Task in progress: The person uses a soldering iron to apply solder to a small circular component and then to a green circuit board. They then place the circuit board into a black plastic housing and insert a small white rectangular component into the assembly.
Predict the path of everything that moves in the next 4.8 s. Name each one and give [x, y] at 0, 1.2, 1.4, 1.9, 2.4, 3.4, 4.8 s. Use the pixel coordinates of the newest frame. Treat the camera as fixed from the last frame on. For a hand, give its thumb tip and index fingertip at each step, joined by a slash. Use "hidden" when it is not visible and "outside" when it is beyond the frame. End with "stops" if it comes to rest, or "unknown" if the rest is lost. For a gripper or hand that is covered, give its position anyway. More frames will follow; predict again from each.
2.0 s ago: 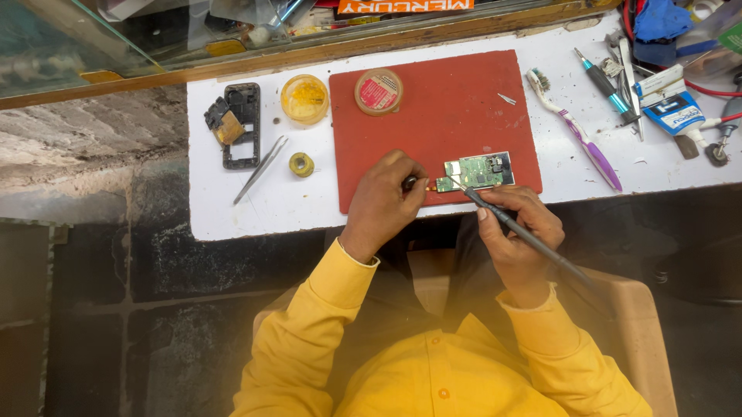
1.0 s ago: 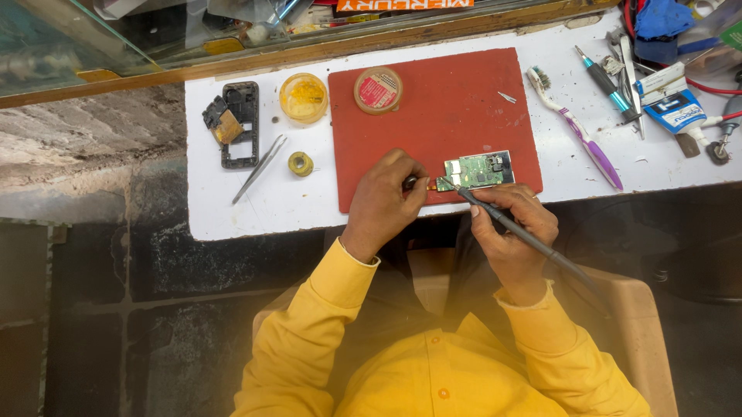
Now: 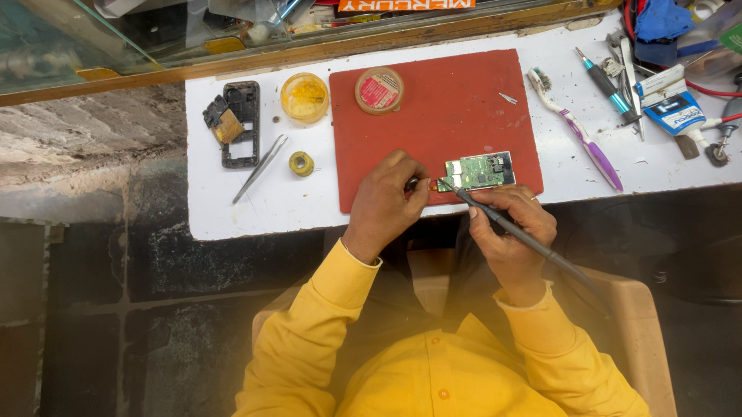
right hand: [473, 206]/[477, 194] [469, 211]/[472, 197] [468, 210]/[471, 196] [473, 209]/[477, 195] [469, 210]/[471, 196] [480, 196]/[485, 180] [477, 203]/[480, 190]

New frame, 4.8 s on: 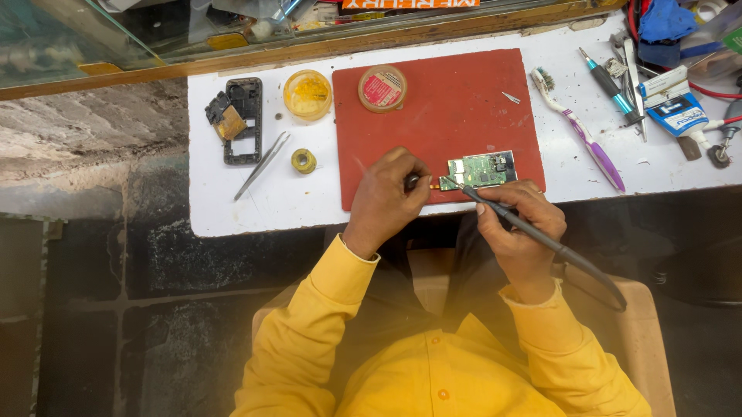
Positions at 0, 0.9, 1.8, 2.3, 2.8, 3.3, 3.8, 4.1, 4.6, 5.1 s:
black soldering iron: [517, 222] [533, 214] [510, 228] [508, 229] [506, 229] [506, 229] [511, 229] [518, 226] [508, 229] [506, 230]
right hand: [481, 203]/[484, 190] [497, 196]/[500, 184] [473, 209]/[477, 196] [471, 209]/[474, 197] [469, 209]/[473, 196] [470, 209]/[473, 197] [474, 209]/[478, 197] [481, 205]/[484, 197] [471, 209]/[476, 197] [469, 209]/[472, 197]

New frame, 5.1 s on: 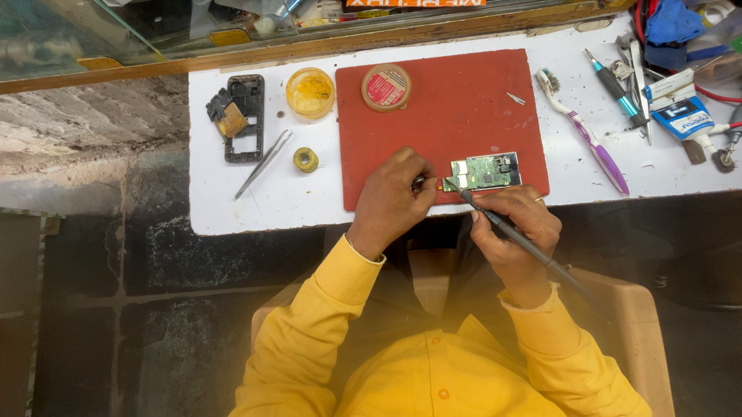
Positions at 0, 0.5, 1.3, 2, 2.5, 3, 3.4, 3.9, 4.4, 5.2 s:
black soldering iron: [511, 232] [510, 233] [508, 235] [518, 231] [530, 227] [533, 227] [534, 228] [534, 228] [524, 230] [517, 232]
left hand: [431, 181]/[427, 182] [431, 181]/[426, 181] [431, 182]/[427, 182] [431, 182]/[428, 183] [430, 178]/[435, 165] [431, 180]/[429, 167] [432, 179]/[428, 164] stops
right hand: [474, 210]/[477, 198] [476, 212]/[477, 199] [476, 214]/[476, 199] [482, 211]/[486, 199] [494, 206]/[498, 192] [497, 205]/[501, 192] [496, 204]/[501, 193] [496, 208]/[500, 193] [488, 209]/[491, 198] [480, 212]/[484, 201]

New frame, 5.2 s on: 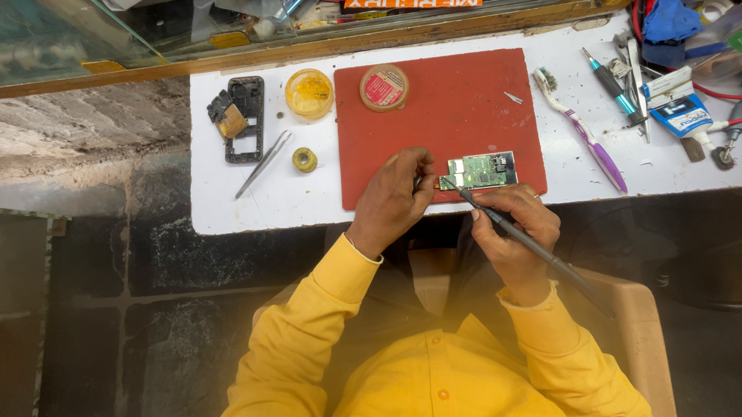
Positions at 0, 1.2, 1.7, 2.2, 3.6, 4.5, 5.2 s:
black soldering iron: [512, 229] [507, 230] [507, 230] [508, 230] [529, 223] [519, 227] [511, 229]
left hand: [430, 178]/[424, 159] [429, 179]/[425, 160] [428, 180]/[425, 160] [429, 179]/[425, 160] [424, 167]/[409, 147] [429, 177]/[423, 158] [429, 177]/[423, 158]
right hand: [475, 211]/[479, 199] [471, 210]/[472, 196] [472, 209]/[473, 197] [471, 210]/[472, 196] [489, 200]/[494, 188] [481, 205]/[484, 193] [474, 209]/[476, 196]

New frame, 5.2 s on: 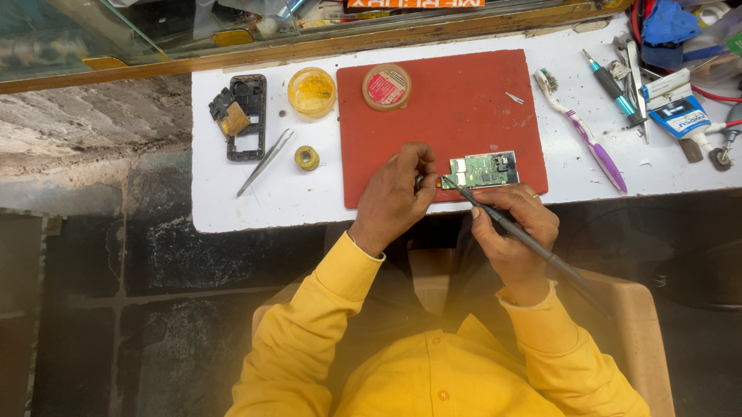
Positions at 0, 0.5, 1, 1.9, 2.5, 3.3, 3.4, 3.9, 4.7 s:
black soldering iron: [512, 228] [511, 228] [508, 229] [509, 229] [511, 227] [519, 228] [519, 227] [521, 227] [534, 223]
left hand: [431, 177]/[426, 158] [431, 177]/[426, 159] [430, 177]/[426, 158] [430, 178]/[427, 159] [430, 177]/[427, 159] [430, 177]/[425, 159] [431, 177]/[426, 159] [429, 173]/[420, 149] [435, 192]/[433, 185]
right hand: [476, 209]/[478, 195] [474, 209]/[476, 195] [472, 209]/[474, 195] [473, 209]/[475, 195] [475, 208]/[478, 196] [483, 206]/[485, 194] [483, 205]/[486, 194] [483, 205]/[487, 193] [495, 202]/[500, 189]

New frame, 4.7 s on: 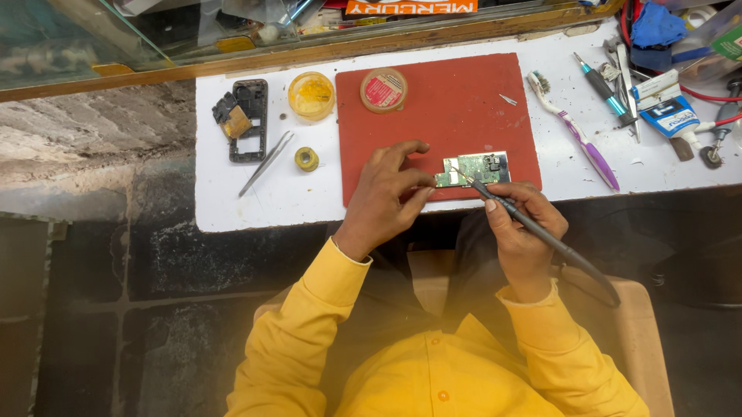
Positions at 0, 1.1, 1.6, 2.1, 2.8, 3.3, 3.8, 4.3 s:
black soldering iron: [526, 221] [478, 205] [478, 205] [500, 203] [480, 208] [467, 206] [544, 214] [530, 219]
left hand: [429, 192]/[428, 185] [427, 186]/[435, 165] [424, 185]/[428, 178] [425, 182]/[422, 179] stops
right hand: [488, 201]/[494, 188] [438, 184]/[447, 165] [446, 183]/[448, 164] [466, 180]/[472, 165] [448, 191]/[457, 172] [439, 187]/[443, 170] [506, 193]/[527, 176] [495, 201]/[508, 189]

